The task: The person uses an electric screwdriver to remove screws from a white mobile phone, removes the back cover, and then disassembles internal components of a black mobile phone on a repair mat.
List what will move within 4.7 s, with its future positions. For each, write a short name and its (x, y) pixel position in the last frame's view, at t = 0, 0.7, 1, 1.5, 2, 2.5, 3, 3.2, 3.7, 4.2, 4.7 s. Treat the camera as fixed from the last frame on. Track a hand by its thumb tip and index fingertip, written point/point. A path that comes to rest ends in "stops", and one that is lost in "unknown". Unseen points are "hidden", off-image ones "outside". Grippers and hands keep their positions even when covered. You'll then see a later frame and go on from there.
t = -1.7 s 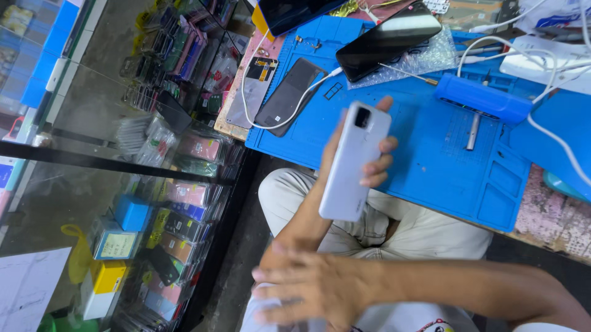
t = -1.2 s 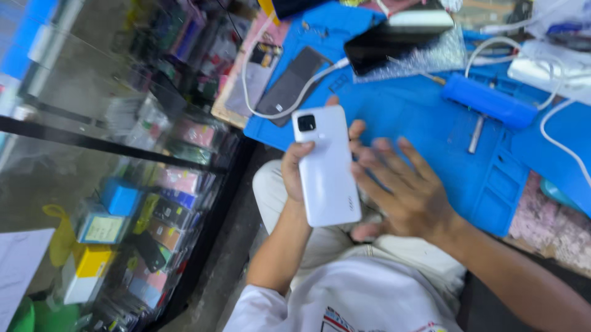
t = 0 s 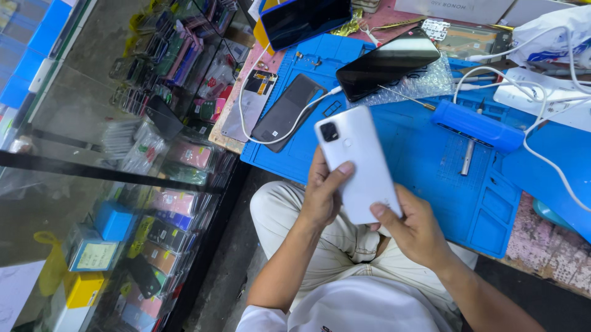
white smartphone: (358, 166) (377, 199) (366, 202) (368, 198) (354, 200) (357, 215) (356, 234) stops
blue electric screwdriver: (477, 126) (477, 126) (477, 126) (477, 126) (470, 114) (472, 208) (469, 233) stops
left hand: (351, 164)/(348, 136) (345, 175)/(395, 175) (336, 169)/(390, 169) (341, 172)/(391, 177) (325, 161)/(383, 164) (333, 175)/(385, 182) (333, 195)/(384, 202) (333, 197)/(384, 203) (331, 197)/(380, 204) (334, 197)/(383, 209) (335, 196)/(383, 209)
right hand: (374, 206)/(370, 184) (388, 147)/(385, 109) (410, 160)/(393, 151) (399, 156)/(397, 166) (441, 124)/(461, 98) (456, 227)/(459, 182) (463, 253)/(458, 209) (463, 257)/(456, 212) (461, 254)/(456, 209) (460, 256)/(456, 213) (461, 259)/(455, 214)

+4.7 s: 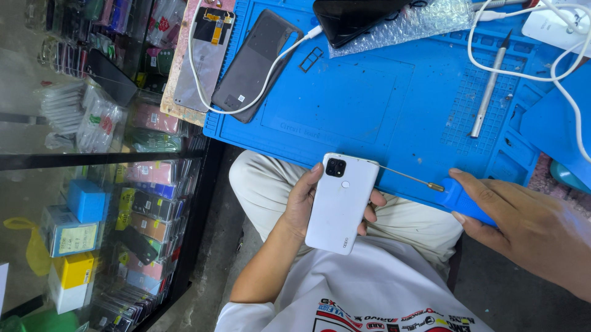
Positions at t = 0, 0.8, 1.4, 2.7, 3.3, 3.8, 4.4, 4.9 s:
white smartphone: (342, 204) (344, 205) (344, 203) (376, 145) (376, 154) (376, 154) (376, 155) (364, 192)
blue electric screwdriver: (470, 204) (465, 204) (463, 200) (430, 193) (442, 182) (434, 189) (448, 176) (494, 105)
left hand: (316, 163)/(372, 174) (319, 166)/(376, 180) (319, 166)/(376, 179) (309, 139)/(382, 91) (307, 145)/(380, 96) (306, 142)/(381, 95) (303, 141)/(378, 97) (312, 129)/(399, 143)
right hand: (459, 223)/(457, 173) (457, 224)/(454, 175) (453, 220)/(452, 171) (413, 210)/(414, 154) (426, 199)/(435, 144) (420, 208)/(426, 156) (427, 194)/(443, 140) (474, 122)/(489, 65)

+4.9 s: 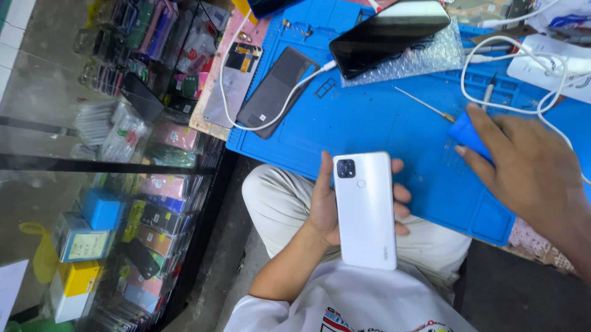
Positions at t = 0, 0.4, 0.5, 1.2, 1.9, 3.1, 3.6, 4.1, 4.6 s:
white smartphone: (366, 210) (372, 229) (371, 226) (379, 193) (344, 154) (367, 166) (356, 167) (349, 156) (354, 156)
left hand: (320, 153)/(397, 167) (342, 172)/(405, 204) (345, 172)/(404, 214) (353, 157)/(381, 149) (284, 124)/(326, 101) (306, 129)/(398, 124) (299, 129)/(379, 126) (299, 117)/(380, 112) (304, 117)/(386, 116)
right hand: (460, 151)/(469, 105) (379, 189)/(376, 181) (377, 186)/(377, 186) (401, 152)/(385, 117) (397, 204)/(384, 179) (396, 207)/(403, 194) (401, 201)/(433, 183) (287, 274)/(281, 256) (285, 252)/(279, 240)

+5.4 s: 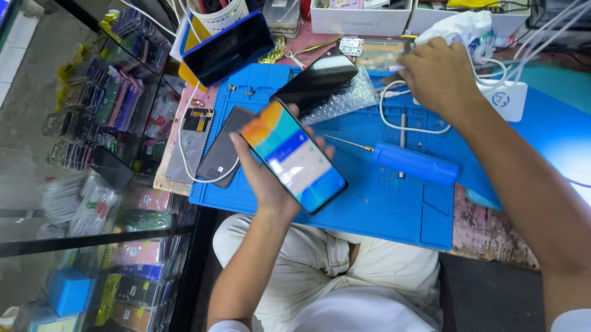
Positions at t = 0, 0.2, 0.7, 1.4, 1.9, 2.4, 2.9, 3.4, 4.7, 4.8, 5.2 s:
white smartphone: (294, 157) (289, 113) (325, 70) (328, 62) (321, 60) (315, 64) (350, 57) (374, 34) (371, 24) stops
blue electric screwdriver: (416, 163) (416, 163) (416, 163) (416, 163) (416, 163) (416, 163) (416, 163) (416, 163) (477, 187) (429, 169) (356, 71)
black smartphone: (319, 81) (319, 81) (319, 81) (319, 81) (319, 81) (319, 81) (319, 81) (332, 84) (332, 128) (346, 150) (340, 158)
bubble wrap pouch: (346, 100) (346, 100) (346, 100) (346, 100) (346, 100) (346, 100) (346, 100) (355, 98) (362, 136) (372, 163) (359, 172)
white charging cable: (195, 180) (195, 180) (195, 180) (195, 180) (195, 180) (195, 180) (195, 180) (195, 180) (197, 191) (205, 198) (200, 197)
white charging cable: (466, 51) (489, 60) (521, 50) (503, 80) (491, 90) (474, 95) (449, 113) (520, 18) (461, 59) stops
left hand: (229, 137)/(294, 110) (225, 103)/(279, 72) (267, 68)/(305, 36) (270, 65)/(314, 28) (258, 62)/(304, 25) (251, 68)/(298, 35) (295, 51)/(331, 34) (337, 136)/(317, 65) (323, 164)/(315, 99) (334, 183)/(334, 117) (333, 198)/(320, 135)
right hand: (400, 71)/(403, 63) (399, 71)/(408, 66) (417, 55)/(424, 60) (382, 93)/(386, 90) (378, 97)/(380, 95) (373, 104)/(375, 98) (376, 71)/(373, 57) (390, 32)/(393, 13) (454, 201)/(463, 153) (420, 189)/(421, 145) (348, 88)/(345, 55)

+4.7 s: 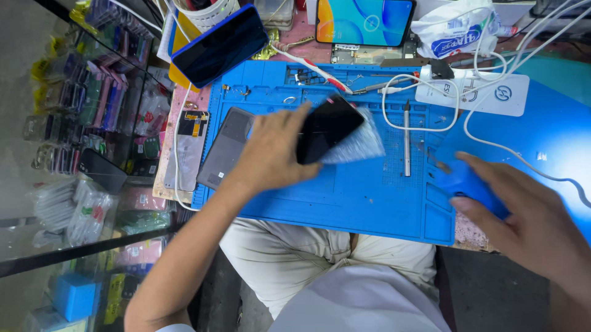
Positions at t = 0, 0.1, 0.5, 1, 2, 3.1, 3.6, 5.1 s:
blue electric screwdriver: (473, 189) (426, 174) (344, 71) (349, 82) stops
black smartphone: (323, 132) (340, 156) (329, 171) (310, 175) (337, 162) (315, 176) (316, 174) hidden
bubble wrap pouch: (356, 143) (368, 171) (354, 181) (334, 194) stops
white charging cable: (185, 207) (193, 215) (188, 214) (179, 216) (183, 211) (171, 210) (173, 215) hidden
left hand: (315, 169)/(304, 102) (328, 188)/(325, 120) (327, 203)/(311, 140) (314, 203)/(297, 158) (322, 180)/(316, 159) (316, 181)/(306, 146) (316, 208)/(307, 158) unknown
right hand: (450, 204)/(458, 154) (416, 193)/(416, 149) (337, 87)/(332, 53) (359, 194)/(345, 140) (365, 175)/(355, 139) (361, 197)/(348, 147) (361, 199)/(344, 148) (332, 130)/(347, 76)

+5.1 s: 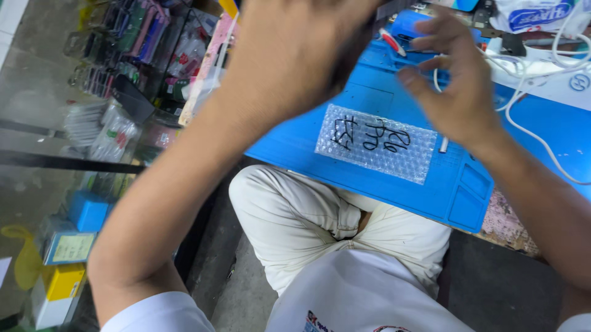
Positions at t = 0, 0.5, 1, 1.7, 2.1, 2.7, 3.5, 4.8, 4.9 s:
black smartphone: hidden (398, 34) (375, 123) (366, 123) (370, 117) (366, 108) (365, 103) (361, 110) (361, 110)
white charging cable: hidden (258, 71) (377, 64) stops
right hand: (395, 80)/(429, 16) (446, 19)/(441, 6) (419, 135)/(408, 118) (383, 137)/(374, 120) (378, 129)/(377, 105) (386, 116)/(382, 109) (382, 112)/(378, 103) (383, 118)/(377, 110) (382, 122)/(376, 110)

